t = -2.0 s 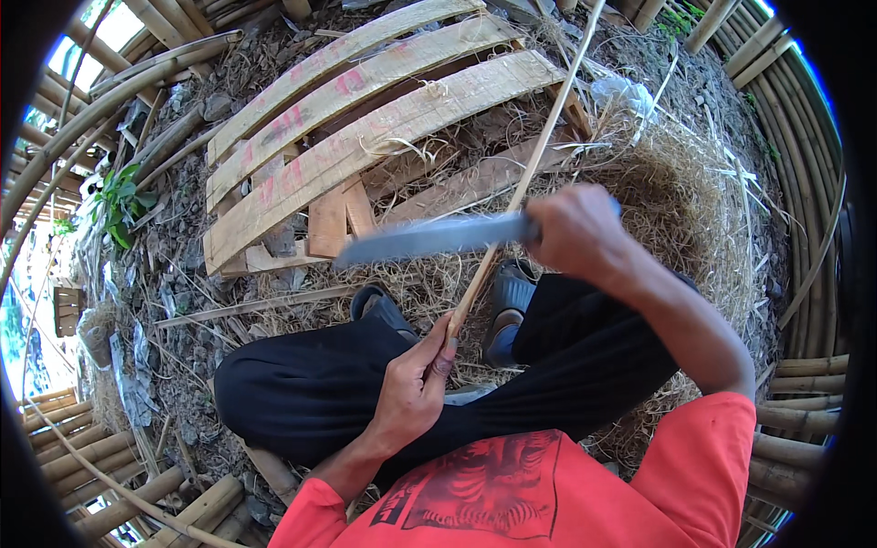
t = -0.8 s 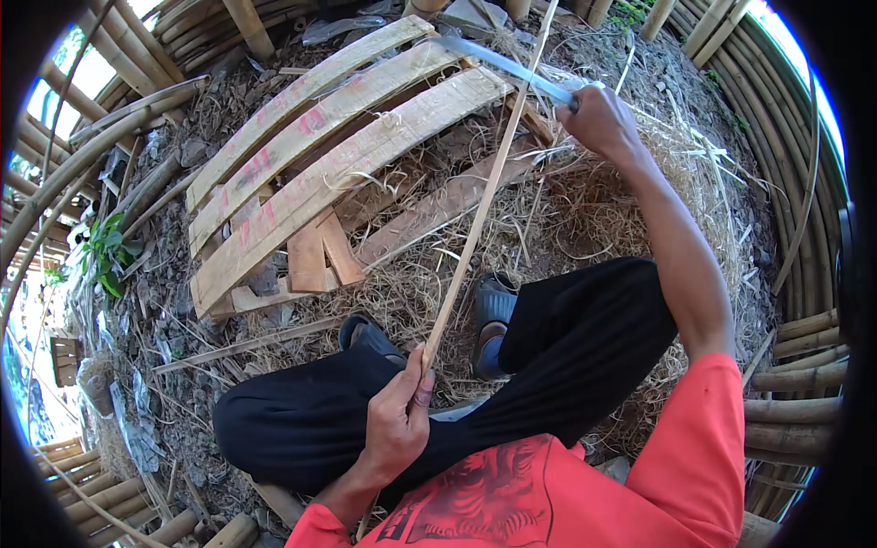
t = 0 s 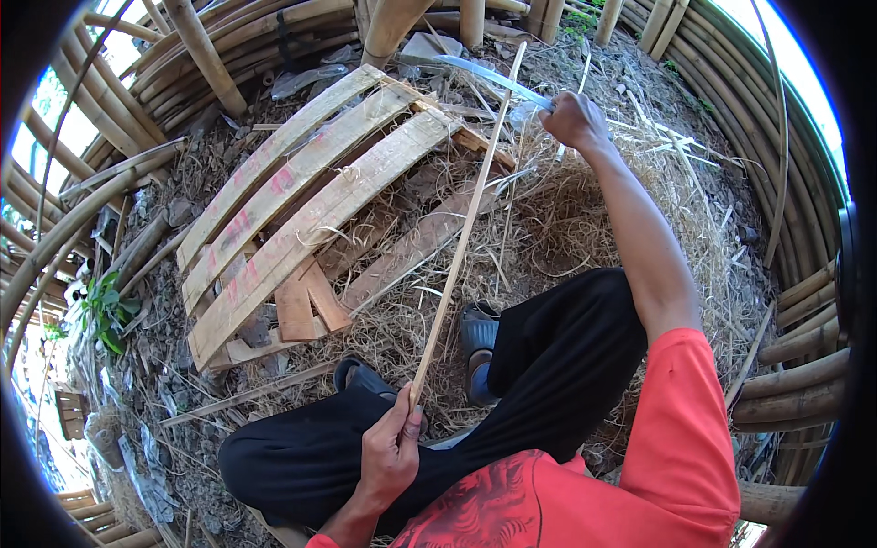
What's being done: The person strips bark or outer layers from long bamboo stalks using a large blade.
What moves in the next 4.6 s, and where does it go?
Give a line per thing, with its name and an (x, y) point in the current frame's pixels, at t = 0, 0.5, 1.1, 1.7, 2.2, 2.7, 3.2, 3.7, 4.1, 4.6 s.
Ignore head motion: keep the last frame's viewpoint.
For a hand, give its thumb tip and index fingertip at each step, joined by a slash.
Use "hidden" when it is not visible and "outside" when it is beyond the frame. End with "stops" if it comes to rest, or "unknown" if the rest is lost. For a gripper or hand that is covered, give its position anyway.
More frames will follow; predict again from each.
large steel machete with dark handle: (499, 81) (521, 80) (587, 105) (478, 112) (437, 150) (545, 107) (420, 204) (502, 71) (465, 123) (457, 146)
long thin bamboo strip: (463, 247) (468, 242) (437, 240) (446, 256) (426, 255) (436, 240) (421, 253) (456, 257) (437, 253) (437, 253)
left hand: (419, 411)/(408, 379) (422, 409)/(414, 378) (404, 419)/(386, 394) (394, 447)/(388, 437) (395, 443)/(389, 432) (399, 443)/(392, 432) (395, 448)/(390, 437) (402, 449)/(394, 436) stops
right hand: (547, 109)/(556, 115) (548, 119)/(561, 123) (574, 109)/(578, 114) (520, 117)/(521, 121) (498, 142)/(504, 153) (541, 115)/(546, 125) (476, 163)/(474, 166) (538, 98)/(541, 104) (506, 132)/(509, 136) (509, 151)/(514, 160)

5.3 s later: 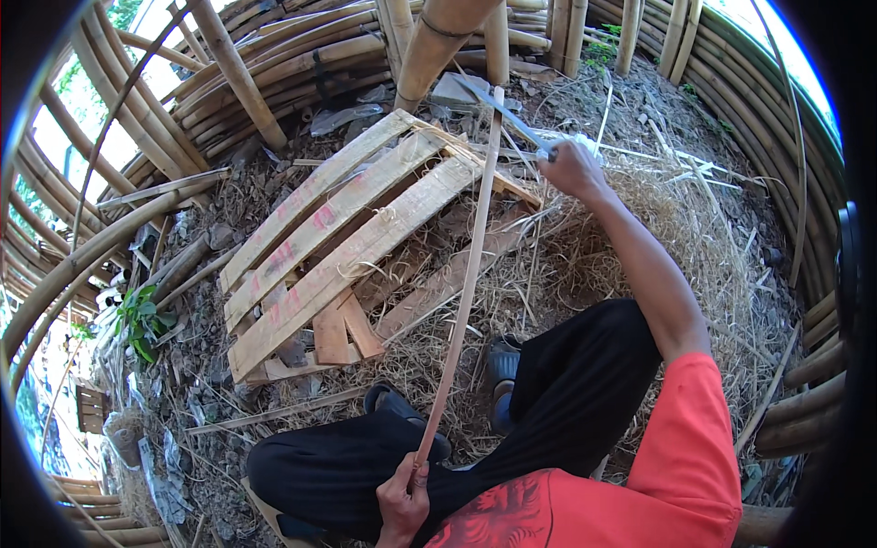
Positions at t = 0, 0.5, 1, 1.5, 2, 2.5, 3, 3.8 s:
large steel machete with dark handle: (521, 126) (505, 154) (420, 410) (437, 459) (433, 437) (411, 371) (409, 414) (410, 414)
long thin bamboo strip: (469, 288) (436, 288) (420, 315) (420, 333) (411, 341) (398, 342) (407, 333) (403, 333)
left hand: (425, 461)/(416, 450) (423, 453)/(414, 452) (398, 444)/(416, 456) (405, 429)/(430, 442) (401, 418)/(430, 434) (392, 418)/(420, 432) (405, 397)/(415, 407) (396, 385)/(409, 396)
right hand: (544, 160)/(551, 167) (519, 173)/(532, 177) (455, 367)/(450, 358) (463, 414)/(460, 398) (464, 385)/(456, 373) (459, 341)/(460, 331) (455, 376)/(446, 360) (459, 376)/(441, 360)

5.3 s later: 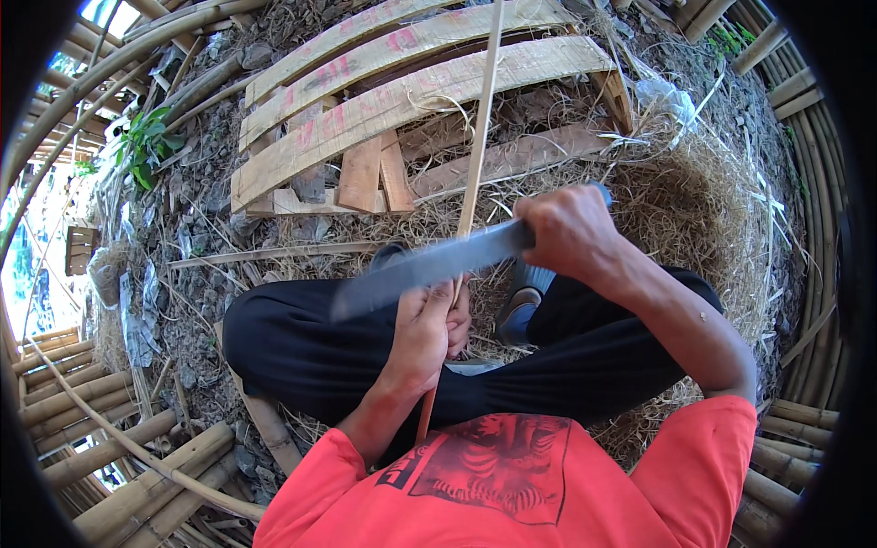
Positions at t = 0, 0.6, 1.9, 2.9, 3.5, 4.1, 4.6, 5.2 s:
large steel machete with dark handle: (466, 252) (453, 288) (482, 202) (530, 134) (504, 173) (518, 173) (531, 158) (488, 212)
long thin bamboo strip: (469, 205) (486, 203) (476, 214) (508, 195) (500, 196) (493, 201) (491, 210) (499, 197)
left hand: (446, 266)/(463, 277) (459, 278)/(467, 300) (446, 280)/(462, 313) (449, 301)/(460, 332) (444, 304)/(456, 333) (441, 307)/(451, 334) (440, 304)/(452, 333) (442, 313)/(453, 338)
right hand: (533, 237)/(533, 221) (521, 272)/(521, 253) (552, 191)/(553, 184) (592, 151)/(594, 158) (563, 185)/(568, 183) (575, 174)/(579, 169) (593, 156)/(596, 151) (551, 210)/(557, 207)

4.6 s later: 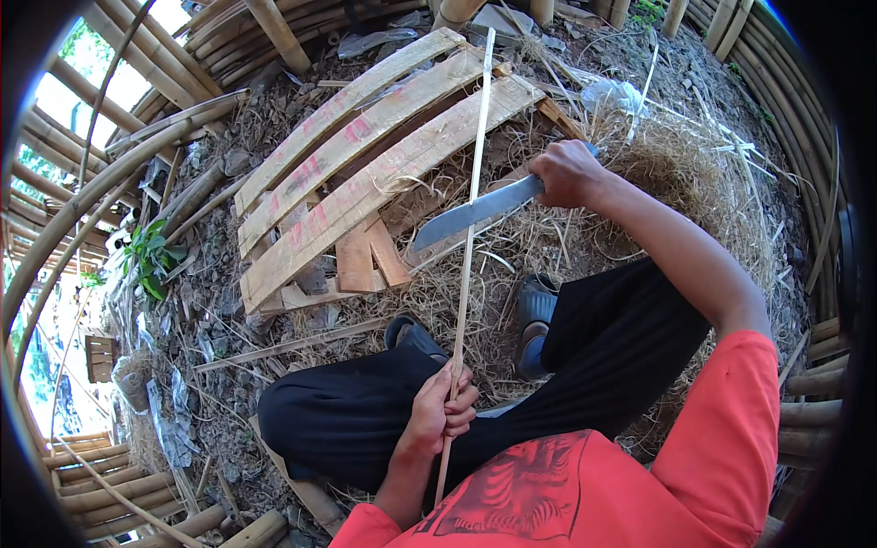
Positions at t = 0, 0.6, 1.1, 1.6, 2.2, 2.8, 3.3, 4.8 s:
large steel machete with dark handle: (493, 204) (467, 266) (516, 155) (514, 145) (500, 139) (513, 123) (516, 123) (481, 132)
right hand: (547, 182)/(549, 177) (521, 246)/(527, 241) (557, 161)/(570, 163) (555, 146)/(566, 150) (550, 149)/(560, 156) (558, 134)/(563, 134) (564, 131)/(568, 128) (500, 166)/(512, 165)

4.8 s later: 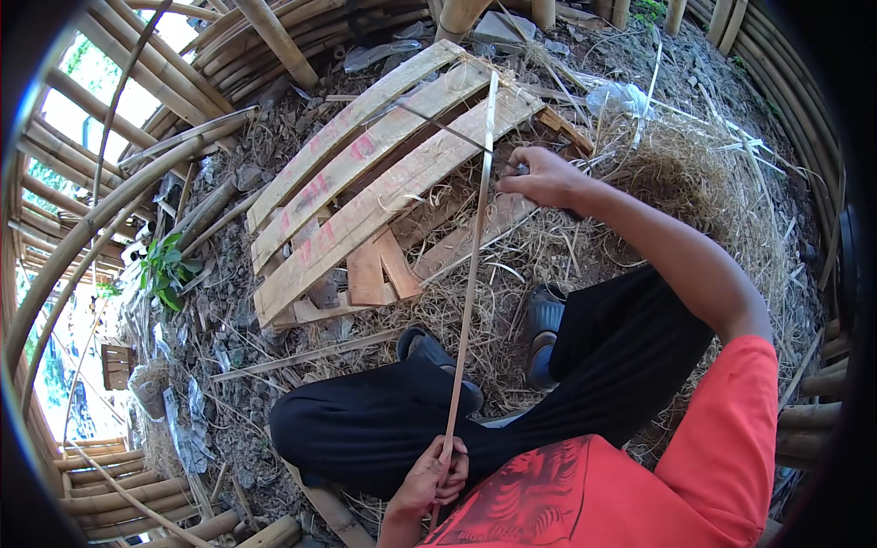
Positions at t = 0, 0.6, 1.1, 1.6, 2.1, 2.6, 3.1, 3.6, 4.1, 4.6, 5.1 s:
large steel machete with dark handle: (480, 147) (468, 146) (444, 309) (458, 289) (482, 167) (469, 151) (451, 167) (433, 171) (437, 206) (436, 234) (461, 242)
long thin bamboo strip: (470, 295) (465, 296) (458, 278) (462, 271) (463, 286) (463, 277) (456, 282) (443, 273) (432, 280) (436, 294) (429, 292)
left hand: (444, 445)/(464, 446) (452, 422)/(474, 428) (453, 346)/(469, 363) (460, 354)/(463, 371) (464, 360)/(468, 376) (465, 365)/(466, 378) (458, 355)/(468, 366) (449, 358)/(465, 360) (451, 357)/(459, 360) (445, 356)/(457, 365) (435, 360)/(447, 375)
right hand: (500, 180)/(512, 178) (456, 206)/(475, 225) (497, 288)/(506, 270) (519, 262)/(523, 257) (522, 188)/(532, 186) (516, 146)/(524, 141) (524, 193)/(507, 156) (509, 190)/(478, 144) (507, 206)/(486, 174) (500, 228)/(501, 207) (499, 217)/(503, 209)

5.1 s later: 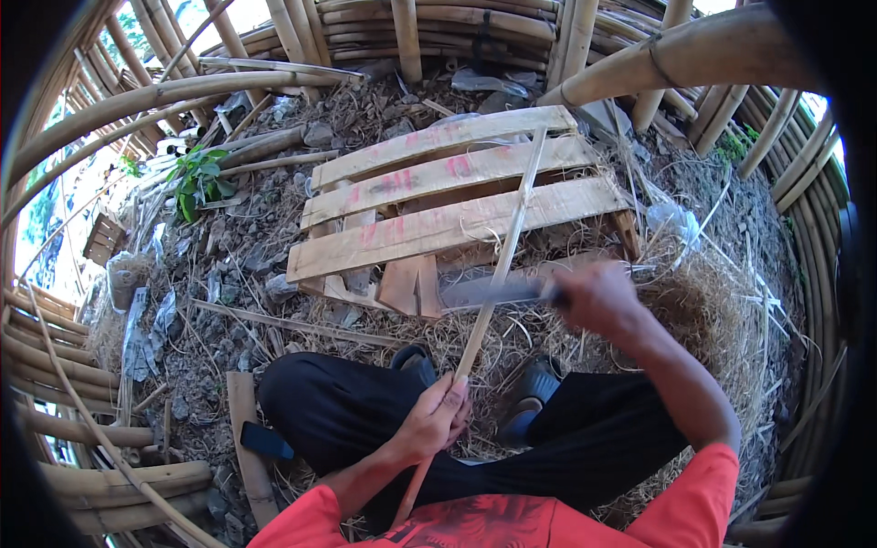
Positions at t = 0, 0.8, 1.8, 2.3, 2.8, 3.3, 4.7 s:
large steel machete with dark handle: (521, 290) (527, 222) (599, 190) (574, 184) (597, 189) (716, 184) (536, 228)
long thin bamboo strip: (482, 322) (506, 323) (528, 335) (501, 335) (518, 334) (466, 314) (505, 336)
left hand: (462, 384)/(465, 401) (479, 389)/(490, 397) (490, 403)/(496, 413) (467, 402)/(472, 416) (475, 402)/(473, 418) (437, 388)/(434, 408) (451, 407)/(441, 437)
right hand: (563, 284)/(568, 279) (583, 255)/(589, 251) (642, 214)/(649, 213) (612, 222)/(620, 220) (648, 215)/(654, 218) (714, 223)/(723, 236) (599, 246)/(604, 251)

